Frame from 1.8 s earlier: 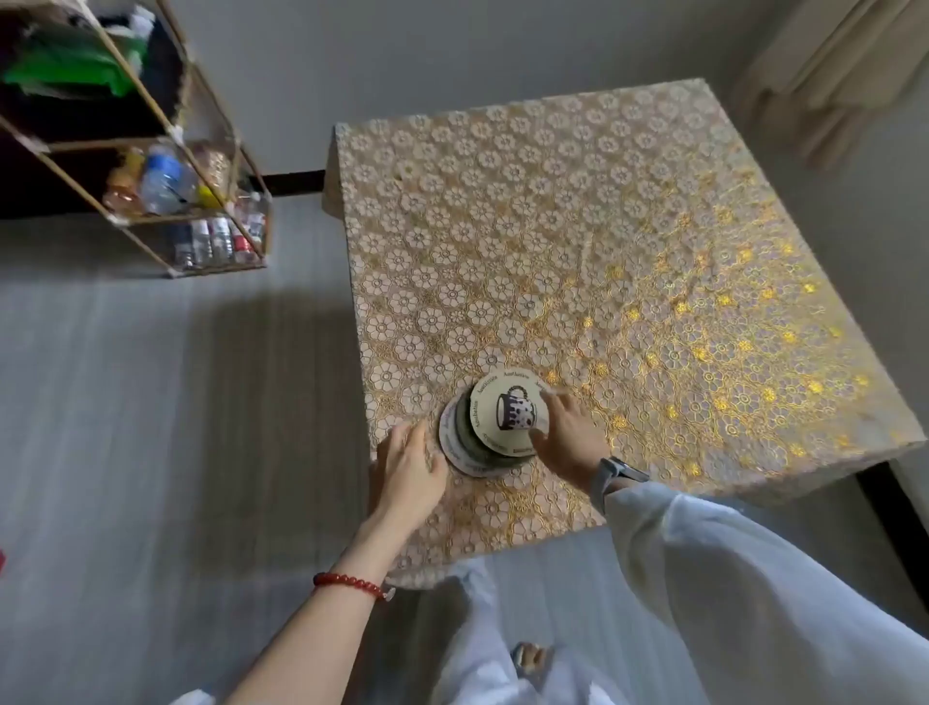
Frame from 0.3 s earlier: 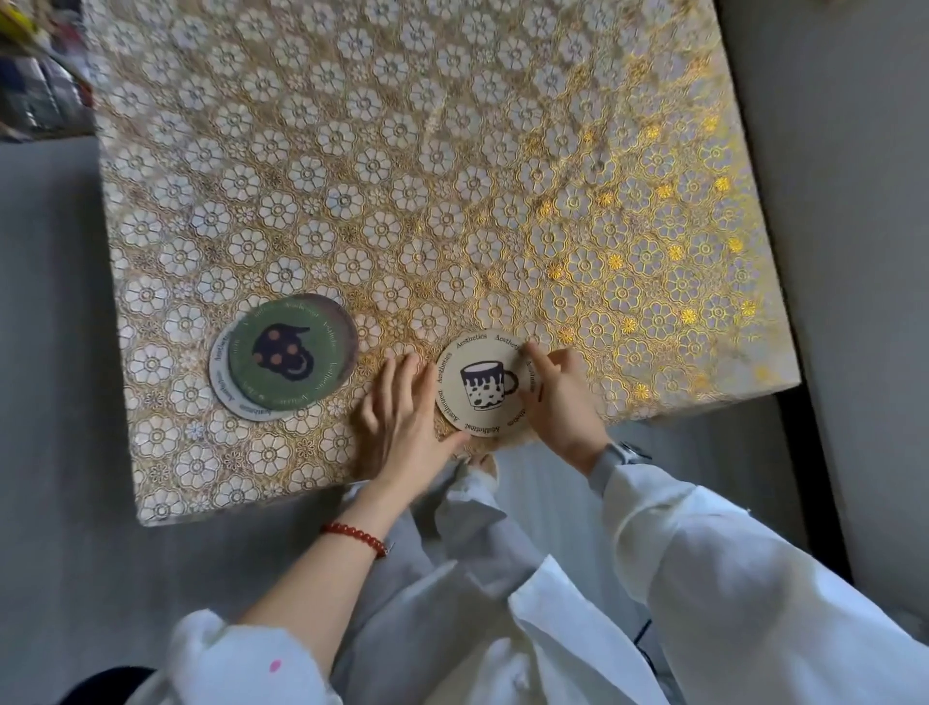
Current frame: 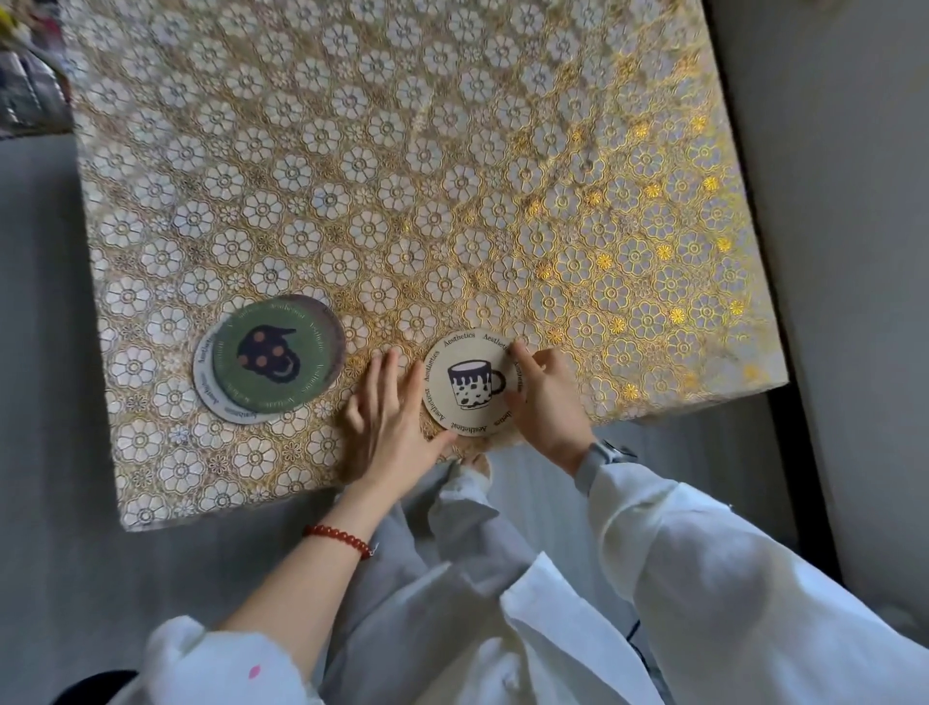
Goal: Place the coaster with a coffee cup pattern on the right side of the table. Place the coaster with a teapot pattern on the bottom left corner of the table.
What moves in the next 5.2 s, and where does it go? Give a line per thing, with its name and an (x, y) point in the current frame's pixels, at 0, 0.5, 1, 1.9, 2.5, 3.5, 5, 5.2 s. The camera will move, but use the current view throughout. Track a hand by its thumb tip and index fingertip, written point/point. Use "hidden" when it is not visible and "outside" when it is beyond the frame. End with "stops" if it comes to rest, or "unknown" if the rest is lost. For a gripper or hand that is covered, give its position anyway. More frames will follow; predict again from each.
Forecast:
green coaster with dotted teapot: (269, 356) (269, 356) (269, 356) (283, 351) (119, 257) (176, 215) (170, 186) (169, 186)
left hand: (455, 431)/(417, 356) (454, 431)/(414, 356) (422, 415)/(401, 348) (205, 454)/(169, 362) (11, 265)/(37, 235) (93, 147)/(146, 133) (107, 164)/(172, 120) (105, 161)/(170, 122)
right hand: (516, 389)/(510, 345) (509, 389)/(509, 348) (508, 391)/(514, 350) (282, 364)/(293, 328) (82, 223)/(76, 196) (167, 215)/(213, 205) (132, 193)/(180, 195) (133, 191)/(185, 199)

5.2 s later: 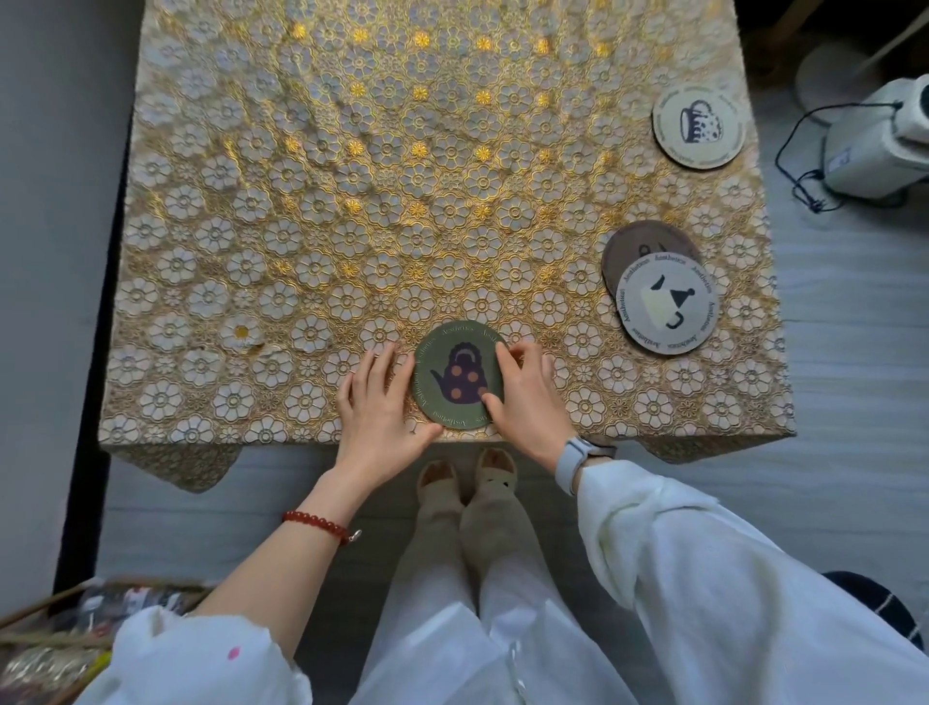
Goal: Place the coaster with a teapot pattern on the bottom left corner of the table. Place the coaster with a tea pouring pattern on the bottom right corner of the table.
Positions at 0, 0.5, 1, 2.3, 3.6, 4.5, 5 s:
light gray coaster with pouring pot: (668, 304) (672, 292) (655, 287) outside (206, 149) (206, 139) (210, 140)
left hand: (440, 420)/(409, 352) (561, 308)/(542, 241) (515, 294)/(498, 244) outside (169, 107)/(242, 90) stops
right hand: (485, 386)/(498, 340) (664, 296)/(688, 249) (671, 276)/(663, 246) outside (183, 156)/(240, 166) (178, 139)/(242, 146) (179, 139)/(240, 142)

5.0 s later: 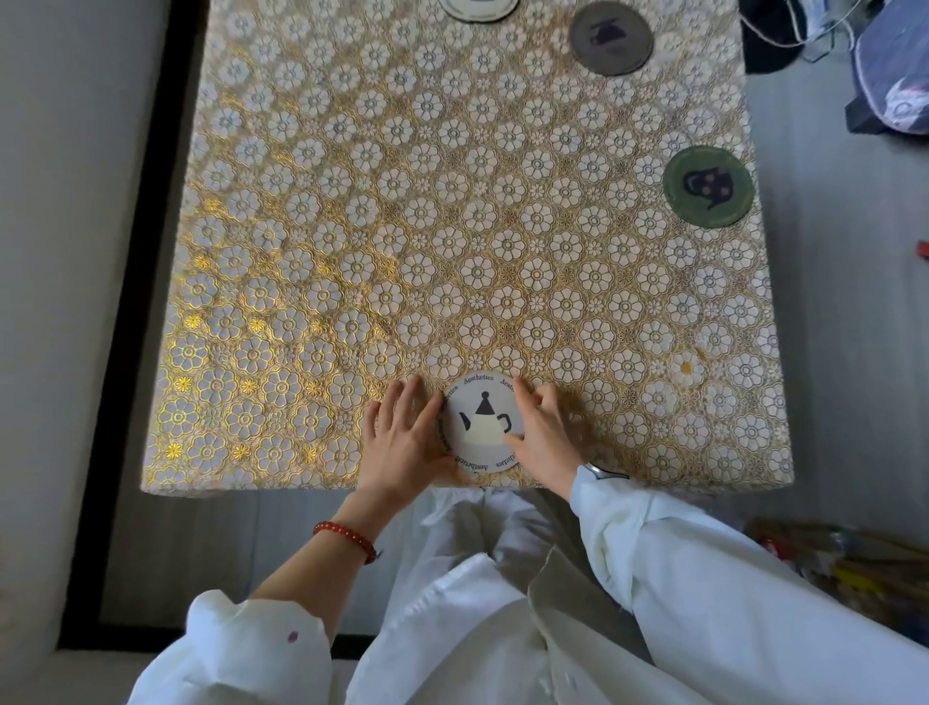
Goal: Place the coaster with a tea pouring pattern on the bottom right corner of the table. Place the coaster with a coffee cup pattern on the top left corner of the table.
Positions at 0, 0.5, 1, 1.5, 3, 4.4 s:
brown coaster with coffee cup: (611, 38) (611, 38) (611, 38) (611, 38) (611, 38) (488, 13)
left hand: (455, 456)/(436, 385) (454, 453)/(434, 383) (382, 400)/(364, 358) (37, 490)/(21, 454) outside outside
right hand: (510, 431)/(512, 372) (513, 427)/(510, 372) (471, 370)/(459, 344) (149, 419)/(148, 407) (235, 31)/(229, 38) (495, 54)/(505, 31)

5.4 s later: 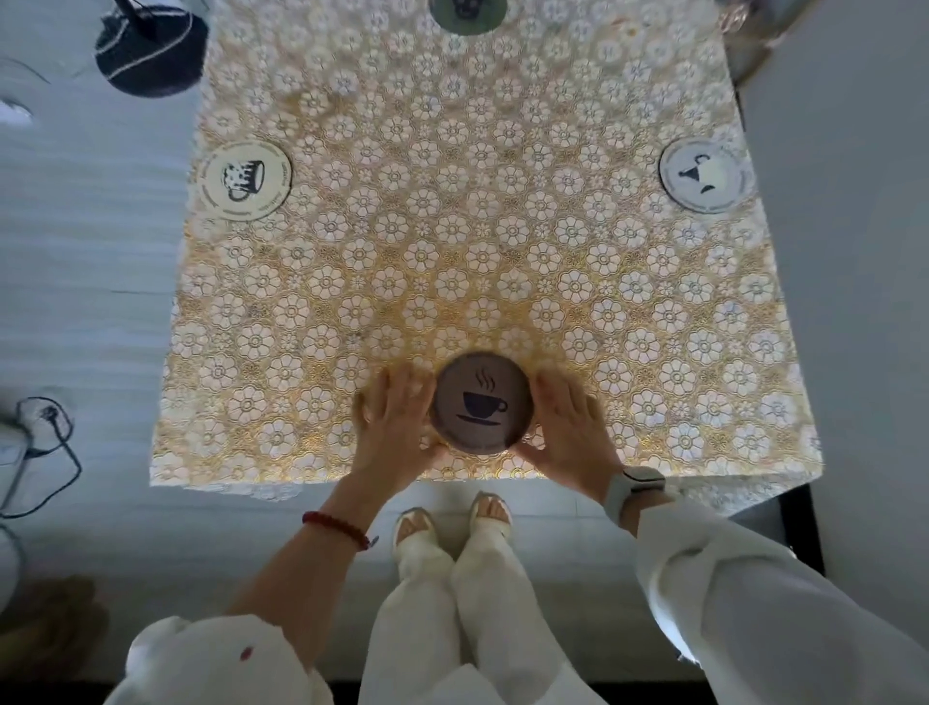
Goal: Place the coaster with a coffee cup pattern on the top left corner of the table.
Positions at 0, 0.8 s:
left hand: (446, 442)/(429, 367) (466, 450)/(438, 384)
right hand: (510, 440)/(530, 373) (534, 428)/(536, 375)

